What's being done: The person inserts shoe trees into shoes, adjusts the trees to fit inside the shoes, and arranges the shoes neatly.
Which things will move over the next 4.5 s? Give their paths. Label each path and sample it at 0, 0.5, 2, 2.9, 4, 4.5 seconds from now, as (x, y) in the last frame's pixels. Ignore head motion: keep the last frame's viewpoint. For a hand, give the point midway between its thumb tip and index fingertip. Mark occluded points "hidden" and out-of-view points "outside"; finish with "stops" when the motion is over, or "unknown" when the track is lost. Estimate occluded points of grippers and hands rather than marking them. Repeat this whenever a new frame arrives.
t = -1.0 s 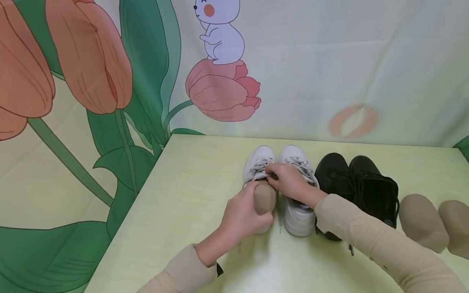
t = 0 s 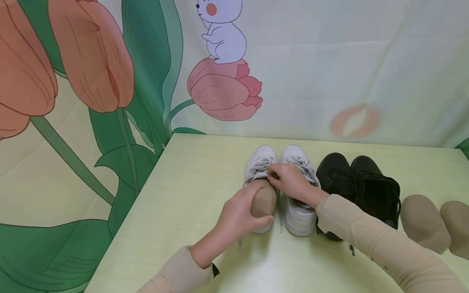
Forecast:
tan shoe tree: (262, 199) (263, 197) (264, 193) stops
left hand: (260, 194) (259, 192) (259, 187) (259, 185) (265, 185) (265, 183)

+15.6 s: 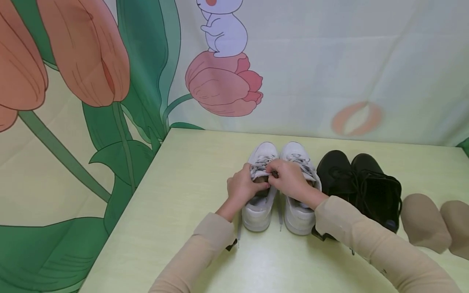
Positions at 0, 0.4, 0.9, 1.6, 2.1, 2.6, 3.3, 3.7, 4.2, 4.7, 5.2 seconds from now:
left hand: (253, 175) (253, 174) (253, 174) (251, 173) (249, 168) (249, 165) (251, 166) stops
right hand: (260, 172) (260, 172) (259, 175) (258, 178) (258, 176) (259, 174) (269, 170) (280, 166) (301, 165) (316, 168) (331, 170)

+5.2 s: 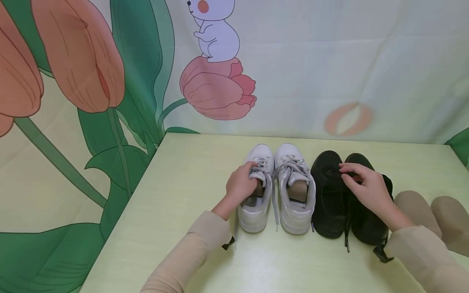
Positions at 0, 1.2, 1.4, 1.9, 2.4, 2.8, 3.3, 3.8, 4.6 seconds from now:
left hand: (249, 168) (250, 167) (251, 167) (252, 166) (258, 166) (262, 168) (267, 171) (270, 174) (278, 180)
right hand: (324, 169) (340, 172) (341, 171) (350, 171) (363, 174) (371, 176) (376, 180) (380, 184) (384, 192)

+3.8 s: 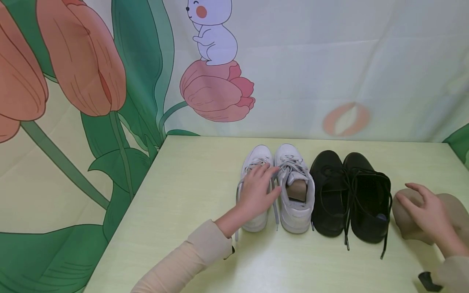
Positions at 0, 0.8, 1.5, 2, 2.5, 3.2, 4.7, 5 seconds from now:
left hand: (270, 174) (277, 180) (282, 183) (286, 184) (292, 183) (301, 181) (312, 179) (313, 180)
right hand: (379, 183) (383, 190) (385, 194) (387, 197) (385, 200) (385, 201) stops

